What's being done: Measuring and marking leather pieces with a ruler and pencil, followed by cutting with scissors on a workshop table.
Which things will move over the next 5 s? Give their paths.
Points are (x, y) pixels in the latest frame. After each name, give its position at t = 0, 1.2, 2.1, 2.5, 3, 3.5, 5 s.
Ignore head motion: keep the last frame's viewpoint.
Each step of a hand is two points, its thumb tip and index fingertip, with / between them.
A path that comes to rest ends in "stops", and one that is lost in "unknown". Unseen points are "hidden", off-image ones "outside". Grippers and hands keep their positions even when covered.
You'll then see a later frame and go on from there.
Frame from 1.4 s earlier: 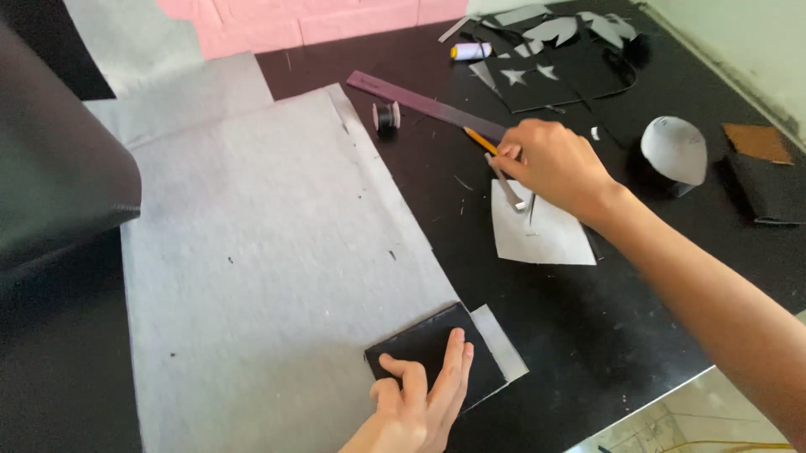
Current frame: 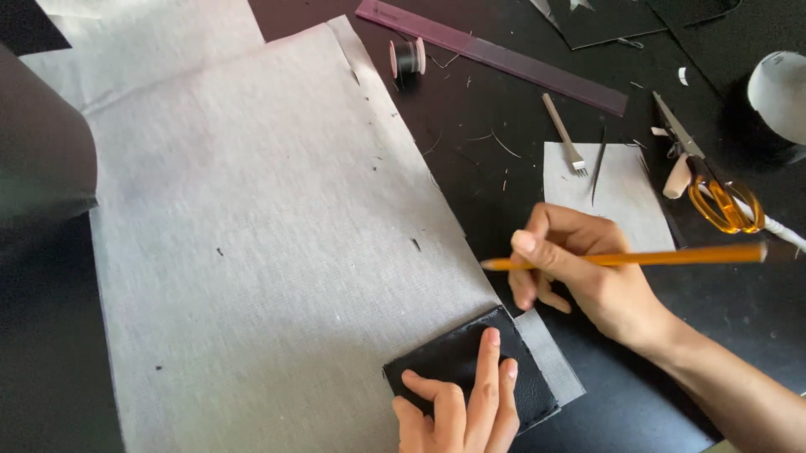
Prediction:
black rectangular leather piece: (472, 375) (474, 382) (425, 290) (425, 289) (430, 286) (428, 282) (422, 288)
yellow pencil: (623, 258) (642, 213) (650, 211) (645, 211) (642, 213) (645, 217) (588, 144)
left hand: (512, 371)/(495, 355) (494, 389)/(512, 360) (449, 345)/(455, 289) (448, 346)/(460, 294) (447, 345)/(468, 309) (446, 339)/(468, 304) (440, 331)/(459, 303)
right hand: (518, 233)/(537, 266) (524, 219)/(577, 269) (538, 204)/(572, 261) (530, 206)/(562, 260) (532, 205)/(560, 260) (526, 205)/(561, 259) (487, 133)/(526, 180)

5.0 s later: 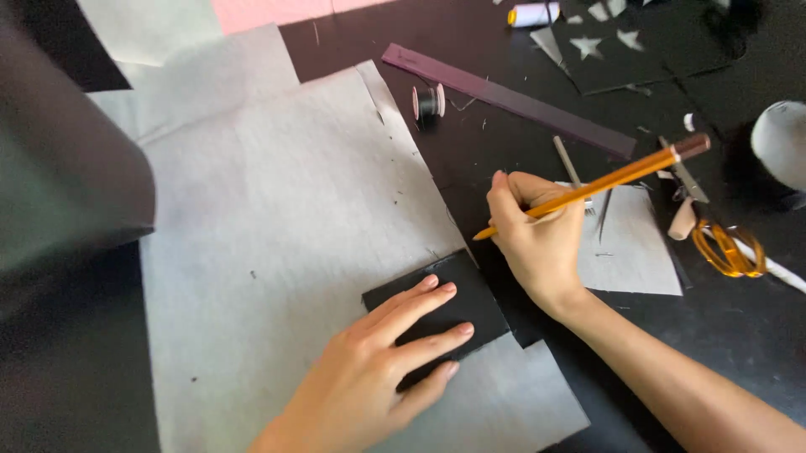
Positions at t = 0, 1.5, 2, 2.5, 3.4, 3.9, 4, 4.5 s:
black rectangular leather piece: (436, 317) (340, 281) (311, 357) (331, 364) (482, 419) (489, 422) stops
yellow pencil: (592, 189) (543, 283) stops
left hand: (451, 358)/(470, 333) (351, 320)/(364, 283) (339, 329)/(341, 295) (365, 354)/(388, 320) outside/(502, 401) outside/(509, 408) stops
right hand: (498, 178)/(533, 222) outside/(559, 412) outside/(559, 407) outside/(572, 422) outside/(575, 428) outside/(561, 427) outside/(560, 425) outside/(566, 427)

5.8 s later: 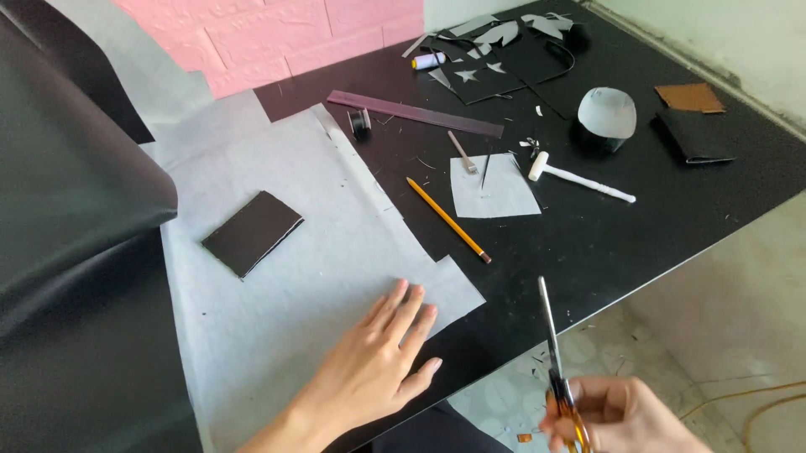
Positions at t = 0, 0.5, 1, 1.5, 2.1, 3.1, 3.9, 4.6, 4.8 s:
orange-handled scissors: (558, 375) (538, 387) (539, 395) (521, 366) (512, 356) (506, 355) (518, 280) (510, 272) (526, 251)
left hand: (437, 364)/(431, 310) (432, 348)/(438, 321) (427, 343)/(440, 307) (439, 344)/(441, 303) (435, 326)/(453, 312) (436, 323)/(452, 312) (432, 309)/(450, 263) (433, 308)/(456, 261) (397, 285)/(413, 227)
right hand: (561, 421)/(545, 410) (550, 404)/(542, 429) (557, 402)/(546, 434) (534, 378)/(533, 422) (523, 368)/(523, 406) (518, 371)/(517, 403) (493, 300)/(497, 310) (488, 293)/(496, 298) (522, 282)/(533, 274)

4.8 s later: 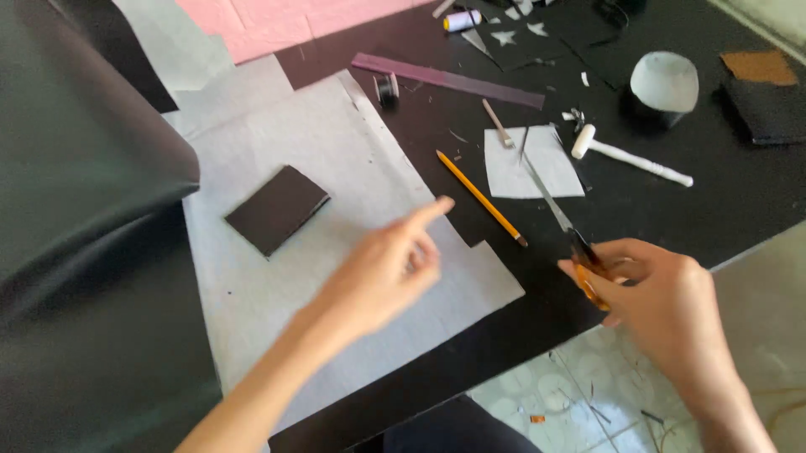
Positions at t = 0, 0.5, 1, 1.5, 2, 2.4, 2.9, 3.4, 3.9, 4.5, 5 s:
orange-handled scissors: (573, 235) (596, 208) (584, 218) stops
purple transparent ruler: (447, 81) (447, 81) (447, 81) (432, 78) (434, 81) (441, 85) (442, 83) (443, 87) (445, 87) (410, 192) (412, 226)
left hand: (429, 267)/(447, 205) (294, 250)/(303, 208) (384, 226)/(402, 208) (361, 214)/(386, 205) (357, 214)/(382, 204) (353, 209)/(377, 197) (356, 208)/(379, 198) (354, 207)/(377, 199) (357, 208)/(380, 200) (350, 187)/(307, 156) unknown
right hand: (566, 269)/(577, 261) (624, 231)/(648, 254) (590, 172)/(599, 179) (501, 105)/(507, 103) (500, 104)/(503, 90) (493, 111)/(503, 93) (493, 115)/(501, 88) (497, 115)/(506, 91) (501, 109)/(502, 95) (438, 222)/(432, 230) (431, 282)/(429, 256)

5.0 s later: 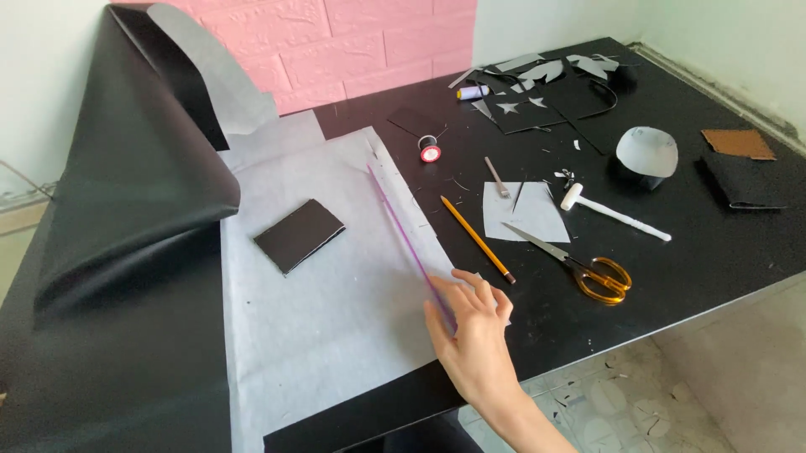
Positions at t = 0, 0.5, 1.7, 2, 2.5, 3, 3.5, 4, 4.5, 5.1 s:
yellow pencil: (477, 239) (477, 239) (485, 201) (493, 212) (496, 215) (539, 211) (535, 219) (550, 223) (557, 243) (512, 207)
purple transparent ruler: (413, 252) (402, 268) (423, 281) (411, 286) (428, 283) (454, 289) (457, 281) stops
right hand: (427, 306)/(428, 284) (421, 324)/(419, 297) (483, 210)/(482, 199) (490, 201)/(489, 189) (503, 203)/(485, 184) (523, 185)/(502, 210) (510, 205)/(484, 197) (510, 203)/(489, 221) (500, 227)/(487, 257) (469, 194)/(460, 223)

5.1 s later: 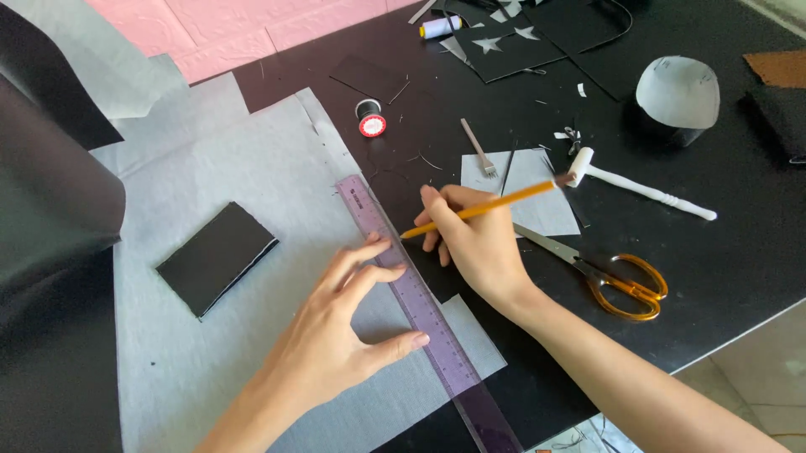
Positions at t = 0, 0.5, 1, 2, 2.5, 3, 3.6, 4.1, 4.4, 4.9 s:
yellow pencil: (487, 208) (489, 202) (481, 209) (472, 217) (467, 221) (466, 223) (471, 216) stops
purple transparent ruler: (426, 315) (411, 311) (406, 316) (421, 320) (426, 317) (426, 320) (424, 321) (437, 356) (442, 364) (442, 366)
left hand: (423, 338)/(403, 277) (408, 342)/(393, 288) (407, 321)/(368, 265) (425, 332)/(388, 264) (431, 333)/(392, 267) (432, 331)/(392, 267) (431, 333)/(390, 268) (451, 380)/(417, 274) (439, 358)/(404, 273) (441, 369)/(406, 280)
right hand: (427, 190)/(420, 230) (423, 181)/(421, 223) (422, 182)/(406, 213) (410, 194)/(406, 227) (404, 198)/(420, 236) (402, 199)/(420, 236) (406, 192)/(408, 232) stops

